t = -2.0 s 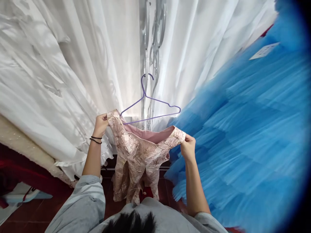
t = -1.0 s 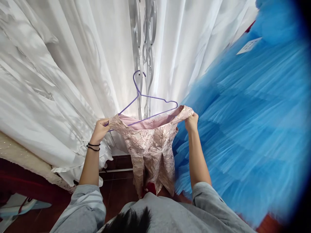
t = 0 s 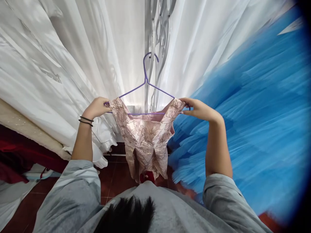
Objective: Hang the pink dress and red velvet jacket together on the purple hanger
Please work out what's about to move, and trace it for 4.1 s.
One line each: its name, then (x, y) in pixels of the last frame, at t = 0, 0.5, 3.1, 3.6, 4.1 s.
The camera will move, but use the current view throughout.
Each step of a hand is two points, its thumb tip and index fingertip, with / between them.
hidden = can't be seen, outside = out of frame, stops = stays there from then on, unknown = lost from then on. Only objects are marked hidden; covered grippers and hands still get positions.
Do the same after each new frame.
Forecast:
red velvet jacket: (147, 177) (147, 177) (140, 160) (140, 167) (138, 180)
left hand: (112, 110)/(109, 109) (114, 101)/(114, 100) (117, 152)/(116, 151) unknown
right hand: (180, 112)/(176, 104) (178, 99)/(177, 98) (163, 152)/(167, 157) unknown

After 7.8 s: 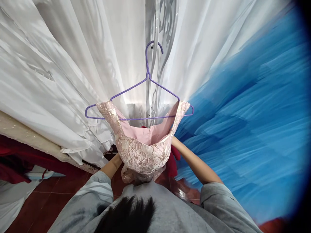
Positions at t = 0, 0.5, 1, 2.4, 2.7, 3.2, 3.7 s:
red velvet jacket: hidden (175, 138) (145, 109) (143, 117) (145, 118) (140, 118) (143, 121)

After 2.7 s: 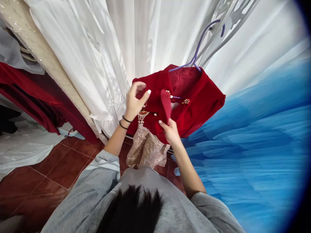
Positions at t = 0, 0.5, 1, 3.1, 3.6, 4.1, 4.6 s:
red velvet jacket: (173, 105) (167, 103) (170, 107) (182, 106) (189, 107) (184, 106) (175, 105)
left hand: (152, 92)/(147, 86) (139, 92)/(137, 89) (138, 90)/(135, 83) (170, 93)/(168, 93) (168, 87)/(166, 79) (166, 78)/(161, 76) (171, 77)/(166, 73)
right hand: (158, 120)/(158, 117) (159, 129)/(160, 129) (170, 105)/(172, 99) unknown

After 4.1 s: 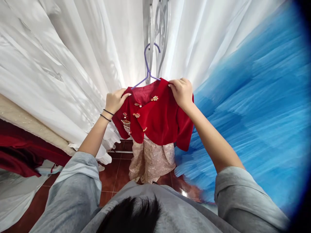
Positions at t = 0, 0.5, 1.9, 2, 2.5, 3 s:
red velvet jacket: (155, 113) (148, 114) (151, 116) (151, 115) (152, 111) (152, 115)
left hand: (130, 93)/(128, 92) (135, 92)/(131, 89) (149, 99)/(149, 99) (147, 99)/(150, 96) (143, 137)/(142, 132) (141, 137)/(143, 133)
right hand: (170, 83)/(167, 83) (165, 90)/(162, 81) (153, 105)/(146, 102) (153, 108)/(146, 103) (150, 134)/(158, 132) (136, 134)/(136, 134)

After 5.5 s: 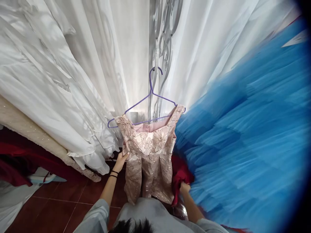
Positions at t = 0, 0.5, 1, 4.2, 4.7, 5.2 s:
pink brocade dress: (148, 154) (142, 151) (144, 153) hidden hidden (144, 177)
left hand: (129, 152)/(129, 151) (127, 151)/(127, 150) (98, 125)/(99, 117) unknown

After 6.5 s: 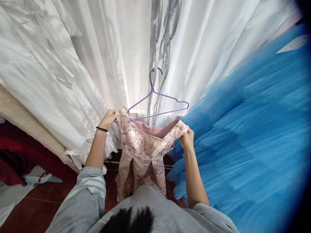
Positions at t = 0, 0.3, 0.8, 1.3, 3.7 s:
pink brocade dress: (142, 154) (148, 153) (154, 149) (152, 147) (149, 148)
left hand: (125, 115)/(120, 117) (125, 119)/(119, 121) (126, 118)/(121, 120) (119, 112)/(118, 115) unknown
right hand: (178, 128)/(179, 127) (188, 129)/(188, 129) (189, 109)/(189, 110) (179, 107)/(182, 109) unknown

